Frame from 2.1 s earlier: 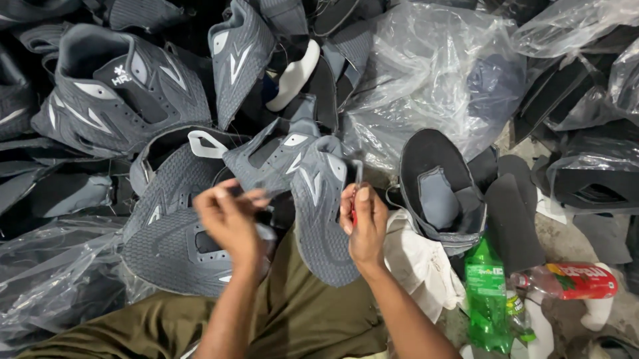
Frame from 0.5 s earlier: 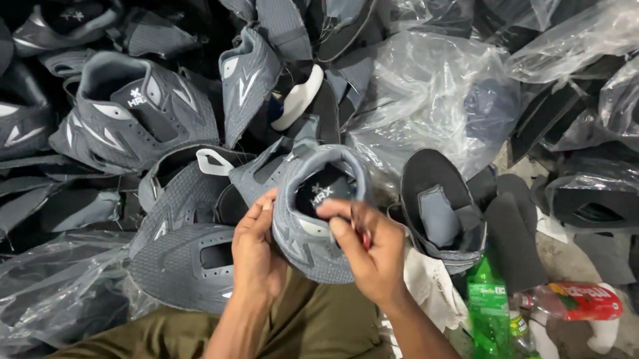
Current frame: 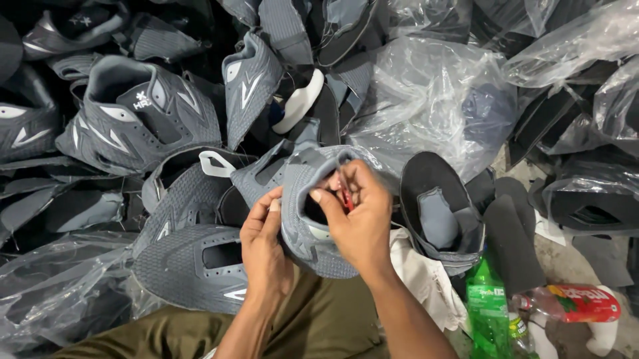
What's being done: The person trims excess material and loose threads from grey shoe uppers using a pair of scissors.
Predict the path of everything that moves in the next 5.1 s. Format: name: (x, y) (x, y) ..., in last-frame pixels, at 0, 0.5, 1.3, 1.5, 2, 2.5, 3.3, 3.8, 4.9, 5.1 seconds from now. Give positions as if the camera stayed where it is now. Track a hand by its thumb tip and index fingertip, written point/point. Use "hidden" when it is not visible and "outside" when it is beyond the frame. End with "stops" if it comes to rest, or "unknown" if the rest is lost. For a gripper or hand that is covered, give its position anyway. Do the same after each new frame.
grey shoe upper: (318, 211) (320, 211) (367, 180) (346, 207) (339, 234) (334, 228) (341, 216) stops
red-handled thread snips: (345, 192) (450, 171) (419, 201) (412, 207) (398, 220) (402, 225) (363, 237) (362, 242) stops
left hand: (273, 203)/(286, 191) (263, 203)/(272, 190) (258, 201)/(282, 190) (289, 217)/(276, 190) (291, 212)/(276, 170) (313, 253)/(310, 234) (317, 247)/(311, 233) (283, 223)/(285, 208) (231, 198)/(233, 202) (227, 202)/(226, 205)
right hand: (310, 195)/(333, 192) (413, 180)/(429, 166) (409, 216)/(414, 221) (367, 257)/(364, 256) (379, 224)/(393, 213) (380, 232)/(389, 238) (349, 243)/(362, 229) (349, 248)/(362, 232) stops

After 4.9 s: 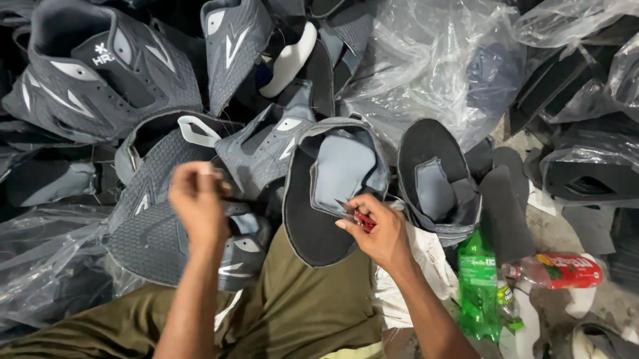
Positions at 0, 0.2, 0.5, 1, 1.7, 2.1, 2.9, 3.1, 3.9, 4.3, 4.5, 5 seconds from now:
grey shoe upper: (332, 191) (333, 190) (335, 191) (339, 189) (335, 188) (336, 187) (335, 191) (336, 194) (344, 192) (347, 190) (348, 191) (343, 184)
red-handled thread snips: (358, 216) (359, 216) (358, 216) (334, 200) (311, 190) (303, 172) (396, 176) (399, 186) (373, 220) (373, 224) (357, 230) (337, 219)
left hand: (212, 166)/(215, 171) (208, 171)/(207, 173) (301, 191)/(279, 158) (296, 198)/(281, 161) (275, 169)/(271, 172) (282, 172)/(277, 174) (338, 192)/(308, 169) (331, 199)/(317, 188) (276, 227)/(269, 220) (340, 251)/(322, 231) (331, 245)/(321, 223) (325, 246)/(318, 223)
right hand: (340, 223)/(353, 208) (340, 224)/(353, 208) (340, 225)/(353, 208) (320, 207)/(331, 189) (303, 202)/(321, 182) (294, 182)/(309, 170) (382, 176)/(364, 182) (388, 185)/(372, 197) (348, 232)/(356, 220) (351, 242)/(365, 216) (350, 242)/(370, 231) (325, 224)/(346, 222)

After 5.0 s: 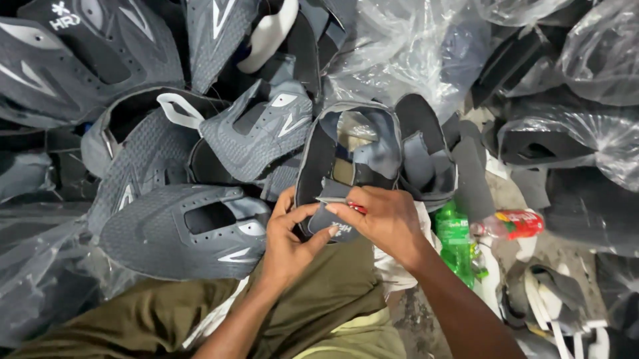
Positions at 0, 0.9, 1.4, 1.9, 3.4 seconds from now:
grey shoe upper: (347, 170) (324, 152) (296, 159) (213, 138) (284, 168)
red-handled thread snips: (344, 204) (367, 190) (334, 184) (314, 196) (411, 157)
left hand: (333, 232)/(324, 209) (305, 230)/(293, 226) (293, 210)/(294, 205) (248, 234)/(239, 229) (256, 234)/(264, 210)
right hand: (333, 211)/(353, 207) (367, 199)/(366, 202) (339, 188)/(338, 202) (299, 205)/(322, 197) (384, 156)/(391, 138)

